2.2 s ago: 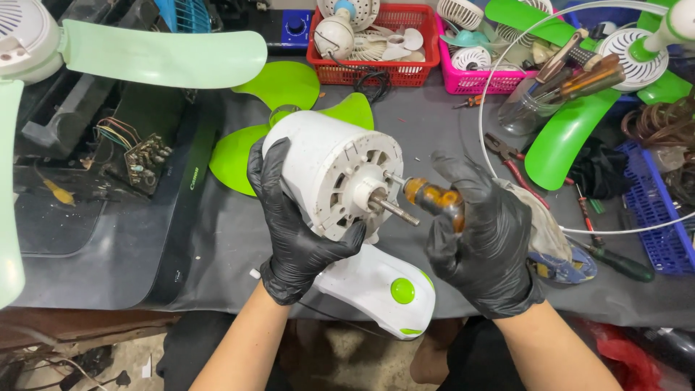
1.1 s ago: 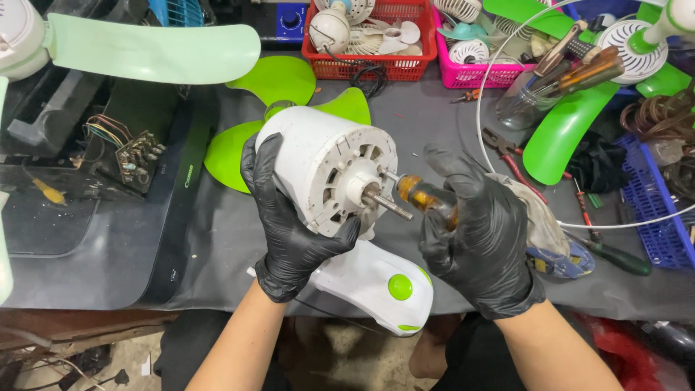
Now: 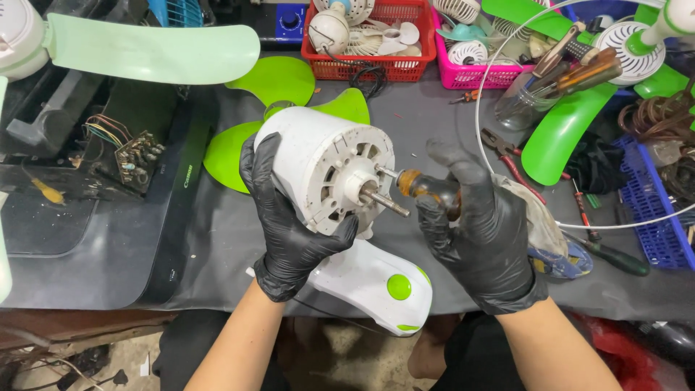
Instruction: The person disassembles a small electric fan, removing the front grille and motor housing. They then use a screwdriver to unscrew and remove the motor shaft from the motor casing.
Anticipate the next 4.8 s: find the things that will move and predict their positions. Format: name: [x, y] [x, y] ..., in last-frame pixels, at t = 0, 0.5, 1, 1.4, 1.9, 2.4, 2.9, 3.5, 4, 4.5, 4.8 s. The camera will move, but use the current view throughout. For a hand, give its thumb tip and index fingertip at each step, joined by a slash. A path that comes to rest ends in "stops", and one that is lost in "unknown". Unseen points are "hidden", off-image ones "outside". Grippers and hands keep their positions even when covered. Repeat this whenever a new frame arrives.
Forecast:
right hand: [431, 197]/[443, 149] [432, 215]/[449, 153] [436, 197]/[438, 155] [437, 198]/[441, 154] [443, 206]/[449, 162] [432, 212]/[444, 165] [441, 198]/[448, 151] [444, 195]/[467, 129] [437, 187]/[449, 133] [429, 190]/[446, 128] [435, 192]/[441, 132]

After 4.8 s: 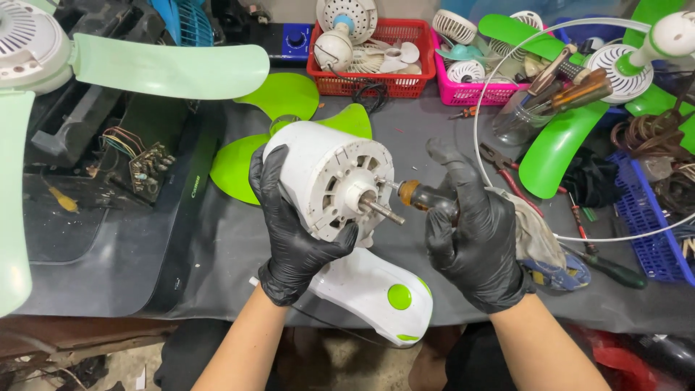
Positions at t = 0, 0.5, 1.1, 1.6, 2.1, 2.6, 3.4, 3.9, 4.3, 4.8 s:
left hand: [356, 221]/[280, 155] [353, 221]/[278, 154] [345, 230]/[283, 151] stops
right hand: [436, 201]/[441, 144] [428, 200]/[435, 160] [423, 192]/[436, 154] [429, 191]/[423, 159] [419, 189]/[432, 155] [412, 188]/[440, 150] [417, 197]/[433, 153] [414, 191]/[431, 152] [418, 194]/[440, 146] [415, 192]/[435, 143]

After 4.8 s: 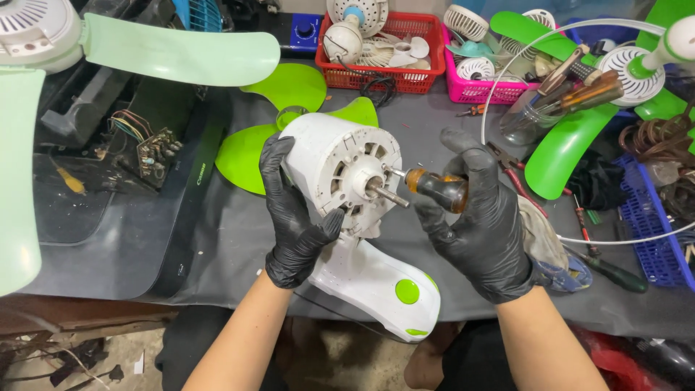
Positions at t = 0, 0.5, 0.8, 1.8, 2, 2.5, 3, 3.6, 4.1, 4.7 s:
stubby amber and black screwdriver: [437, 189] [435, 188] [433, 190] [436, 181] [431, 187] [426, 196] [419, 197] [416, 189] [409, 188] [497, 134]
left hand: [353, 221]/[290, 146] [342, 210]/[291, 146] [342, 210]/[291, 146] [340, 210]/[290, 146] [340, 209]/[290, 145] [338, 211]/[290, 145] [350, 221]/[289, 145] stops
right hand: [424, 187]/[445, 138] [432, 193]/[446, 144] [428, 196]/[441, 140] [437, 195]/[439, 144] [430, 191]/[443, 144] [421, 196]/[416, 166] [403, 196]/[407, 172] [384, 172]/[395, 157] [383, 166]/[391, 162] [473, 124]/[472, 125]

